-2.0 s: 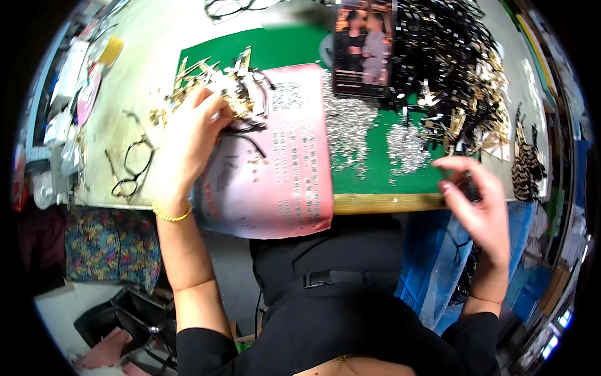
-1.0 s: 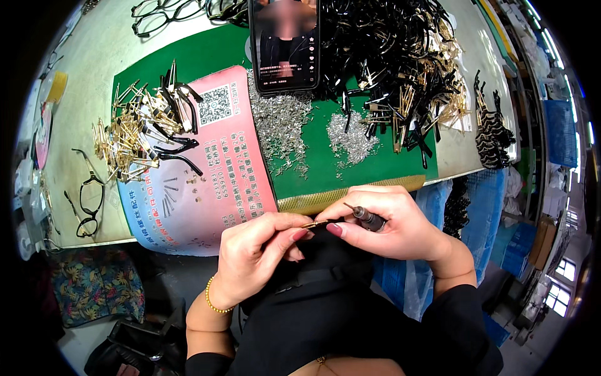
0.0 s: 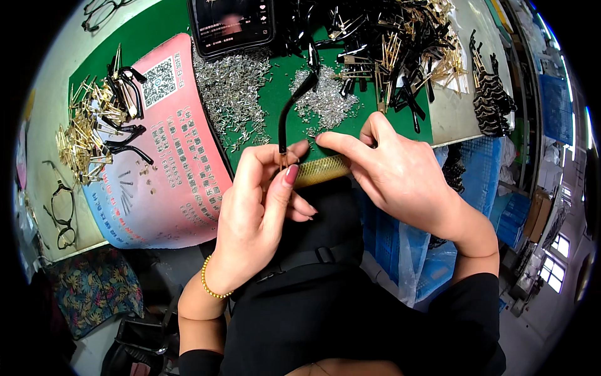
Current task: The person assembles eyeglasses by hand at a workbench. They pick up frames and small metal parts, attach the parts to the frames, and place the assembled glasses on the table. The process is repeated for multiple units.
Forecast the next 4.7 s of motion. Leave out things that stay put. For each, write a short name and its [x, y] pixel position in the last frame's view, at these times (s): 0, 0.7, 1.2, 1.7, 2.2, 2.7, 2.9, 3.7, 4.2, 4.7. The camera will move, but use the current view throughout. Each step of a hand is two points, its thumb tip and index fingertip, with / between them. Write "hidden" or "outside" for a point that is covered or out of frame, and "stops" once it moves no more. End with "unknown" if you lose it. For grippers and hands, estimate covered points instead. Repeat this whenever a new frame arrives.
black electric screwdriver: [354, 202] [357, 214] [363, 217] [260, 172] [134, 102] [160, 157] [210, 173] [373, 174] [362, 188] hidden
black eyeglass temple arm: [289, 103] [285, 109] [300, 113] [119, 171] [101, 197] [99, 123] [116, 144] [279, 272] [270, 256] [251, 252]
black eyeglass temple arm: [132, 149] [132, 149] [132, 149] [132, 149] [132, 149] [143, 157] [176, 177] [361, 162] [349, 174] [247, 136]
gold metal hinge piece: [284, 162] [265, 164] [276, 161] [216, 138] [161, 119] [118, 105] hidden hidden hidden hidden
gold metal hinge piece: hidden hidden hidden hidden hidden hidden hidden [294, 196] [298, 199] [250, 183]
left hand: [285, 171]/[287, 156] [269, 174]/[275, 159] [276, 175]/[274, 151] [147, 189]/[135, 165] [95, 189]/[94, 183] [101, 127]/[100, 119] [105, 127]/[112, 114] [286, 205]/[290, 191] [297, 211]/[299, 202] [258, 189]/[264, 172]
right hand: [360, 163]/[330, 138] [314, 190]/[287, 160] [321, 189]/[298, 157] [244, 184]/[230, 149] [148, 116]/[156, 107] [194, 157]/[182, 142] [225, 184]/[219, 165] [324, 169]/[345, 155] [307, 194]/[321, 181] [360, 166]/[333, 141]

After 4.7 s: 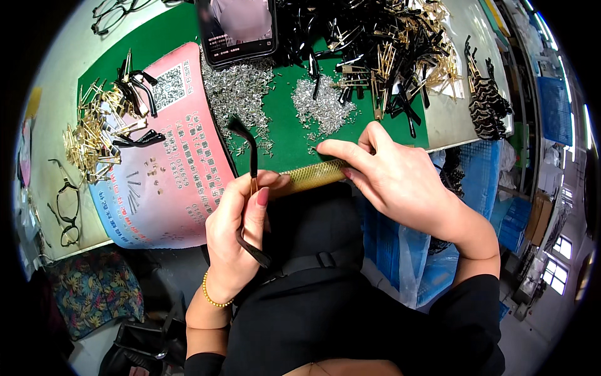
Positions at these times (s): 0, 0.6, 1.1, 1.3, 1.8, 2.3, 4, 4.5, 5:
black electric screwdriver: hidden hidden hidden hidden [346, 209] hidden [332, 148] [325, 160] [280, 165]
black eyeglass temple arm: [254, 251] [279, 222] [251, 244] [255, 236] [267, 228] hidden [115, 211] [180, 159] [203, 154]
black eyeglass temple arm: [252, 141] [279, 123] [243, 140] [249, 124] [263, 118] hidden [78, 186] [140, 135] [153, 143]
black eyeglass front frame: hidden hidden hidden hidden hidden hidden [210, 182] [233, 229] [239, 232]
gold metal hinge piece: [254, 185] [284, 172] [256, 182] [253, 172] [260, 165] hidden [127, 167] [191, 154] [194, 154]
left hand: [261, 191]/[267, 176] [293, 181]/[297, 169] [264, 187]/[270, 175] [258, 180]/[266, 167] [264, 178]/[267, 157] [189, 170]/[192, 151] [136, 166]/[136, 147] [187, 163]/[191, 144] [196, 165]/[202, 152]
right hand: [357, 170]/[332, 146] [355, 165]/[330, 145] [355, 167]/[325, 144] [353, 168]/[323, 144] [302, 187]/[278, 155] [330, 181]/[323, 126] [317, 163]/[285, 140] [321, 179]/[266, 150] [293, 184]/[237, 171]

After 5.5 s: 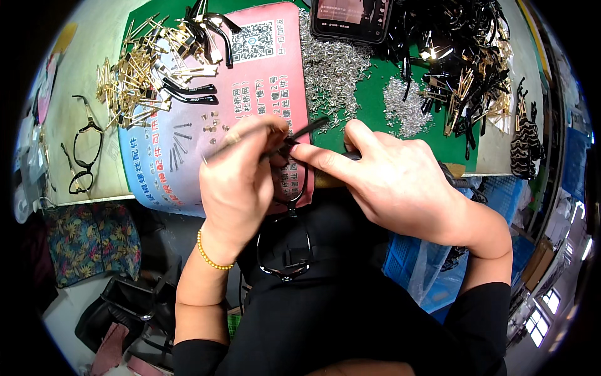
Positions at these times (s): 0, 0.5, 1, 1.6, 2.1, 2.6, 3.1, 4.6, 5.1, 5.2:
black electric screwdriver: [353, 154] [350, 149] [350, 146] [430, 154] [372, 163] [392, 149] [387, 151] [429, 176] stops
black eyeglass temple arm: [306, 130] [289, 108] [289, 100] [279, 101] [253, 4] [112, 146] [266, 313] [195, 194] [214, 250] [215, 249]
black eyeglass temple arm: [221, 150] [237, 86] [246, 73] [228, 93] outside outside outside [163, 8] [160, 12] [158, 13]
black eyeglass front frame: [290, 211] [286, 208] [286, 210] [280, 210] [277, 116] [278, 113] [278, 113] [267, 95] stops
gold metal hinge piece: hidden hidden hidden hidden hidden [199, 156] [292, 251] [261, 178] [267, 189] [266, 188]
gold metal hinge piece: [270, 118] [272, 118] [277, 115] [271, 123] [240, 20] [242, 28] [242, 28] [241, 14] stops
left hand: [253, 157]/[278, 129] [273, 133]/[276, 124] [273, 132]/[280, 117] [258, 126]/[271, 123] [242, 34]/[244, 18] [153, 153]/[163, 118] [298, 222]/[289, 229] [248, 173]/[255, 167] [255, 178]/[259, 177] [253, 179]/[258, 176]
right hand: [357, 173]/[308, 149] [353, 168]/[302, 139] [339, 157]/[312, 133] [317, 156]/[307, 119] [375, 169]/[357, 129] [379, 161]/[350, 132] [386, 168]/[346, 141] [342, 188]/[291, 161] [333, 189]/[297, 162] [325, 186]/[299, 158]

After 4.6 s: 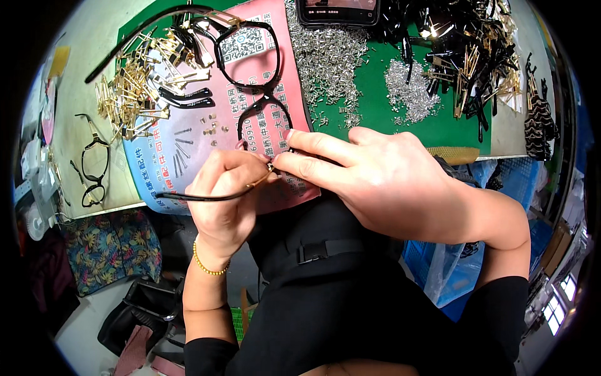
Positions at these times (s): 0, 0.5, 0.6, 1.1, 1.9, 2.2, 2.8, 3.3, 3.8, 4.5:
black electric screwdriver: [439, 164] [441, 165] [438, 162] [349, 158] [394, 180] [410, 168] [404, 33] [487, 134] [455, 153] hidden
black eyeglass temple arm: [202, 198] [223, 253] [224, 252] [146, 197] [74, 157] stops
black eyeglass temple arm: [141, 27] [137, 32] [136, 34] [144, 6] [86, 109] [85, 115] stops
black eyeglass front frame: [263, 94] [263, 97] [263, 97] [246, 124] [89, 176] stops
black eyeglass temple arm: hidden hidden hidden hidden hidden hidden hidden [463, 128] [431, 139] [383, 83]
gold metal hinge piece: [258, 180] [262, 193] [263, 193] [173, 188] [80, 181] [79, 183] stops
gold metal hinge piece: [224, 17] [226, 20] [225, 21] [198, 24] hidden hidden [93, 135] stops
gold metal hinge piece: hidden hidden hidden hidden hidden hidden [228, 137] [355, 149] [378, 173] [371, 142]
left hand: [254, 173]/[258, 168] [262, 177]/[263, 177] [260, 178]/[263, 176] [263, 205]/[245, 198] [124, 138]/[117, 121] [107, 124]/[107, 107] [220, 132]/[229, 123] [358, 171]/[364, 127] [378, 185]/[384, 141] [374, 155]/[367, 108]
right hand: [349, 182]/[294, 158] [341, 184]/[301, 159] [332, 181]/[302, 155] [334, 173]/[321, 137] [389, 148]/[364, 150] [378, 174]/[370, 154] [409, 43]/[419, 54] [440, 128]/[440, 115] [410, 150]/[417, 143] [428, 154]/[409, 126]

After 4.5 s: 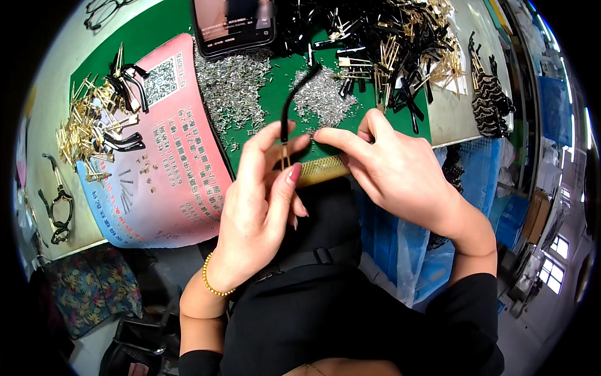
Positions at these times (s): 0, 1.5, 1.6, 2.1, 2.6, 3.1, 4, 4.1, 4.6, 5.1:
black electric screwdriver: hidden [364, 215] [370, 218] [137, 87] [118, 72] [326, 213] [365, 188] [368, 182] [372, 189] hidden
black eyeglass temple arm: [290, 96] [295, 116] [305, 120] [95, 199] [91, 187] [127, 219] [266, 291] [266, 290] [282, 294] [215, 266]
black eyeglass temple arm: hidden hidden hidden hidden hidden hidden [355, 174] [359, 166] [357, 180] [253, 131]
gold metal hinge piece: [285, 156] [275, 158] [278, 162] [127, 195] [108, 172] [145, 191] [239, 207] [240, 208] [250, 209] hidden
gold metal hinge piece: hidden hidden hidden hidden hidden hidden [296, 207] [296, 205] [304, 206] [256, 180]
left hand: [289, 169]/[278, 124] [270, 177]/[269, 146] [271, 179]/[270, 145] [129, 192]/[121, 178] [100, 179]/[91, 174] [158, 201]/[169, 189] [290, 215]/[291, 203] [291, 217]/[293, 204] [297, 214]/[299, 201] [256, 188]/[259, 170]
right hand: [354, 157]/[327, 133] [322, 186]/[300, 156] [323, 189]/[307, 159] [152, 95]/[159, 77] [149, 81]/[143, 64] [308, 238]/[281, 230] [322, 194]/[328, 184] [322, 190]/[325, 181] [325, 197]/[327, 187] [358, 165]/[337, 138]

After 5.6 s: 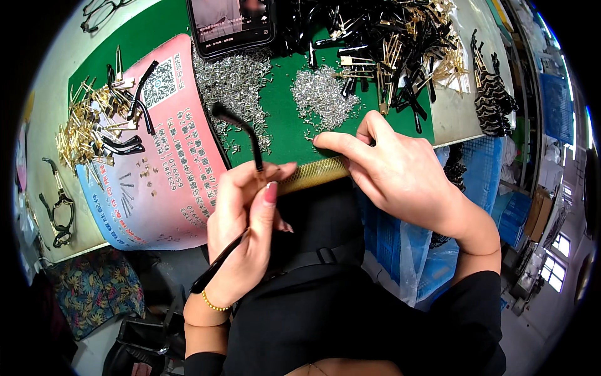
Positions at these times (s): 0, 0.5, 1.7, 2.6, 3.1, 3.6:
black electric screwdriver: hidden hidden hidden [340, 155] [328, 152] [289, 172]
black eyeglass temple arm: [216, 265] [209, 219] [122, 219] [163, 241] [161, 186] [166, 134]
black eyeglass temple arm: [248, 130] [256, 113] [105, 158] [130, 159] [82, 142] [133, 139]
black eyeglass front frame: hidden hidden hidden [222, 183] [221, 181] [221, 238]
gold metal hinge piece: [262, 180] [255, 165] [151, 169] [141, 146] [137, 133] [186, 153]
left hand: [266, 187]/[265, 166] [258, 177]/[267, 158] [154, 171]/[156, 146] [179, 170]/[185, 146] [146, 136]/[148, 116] [189, 160]/[194, 149]
right hand: [358, 163]/[328, 139] [348, 166]/[312, 142] outside [337, 173]/[291, 150] [333, 169]/[276, 140] [301, 190]/[240, 177]

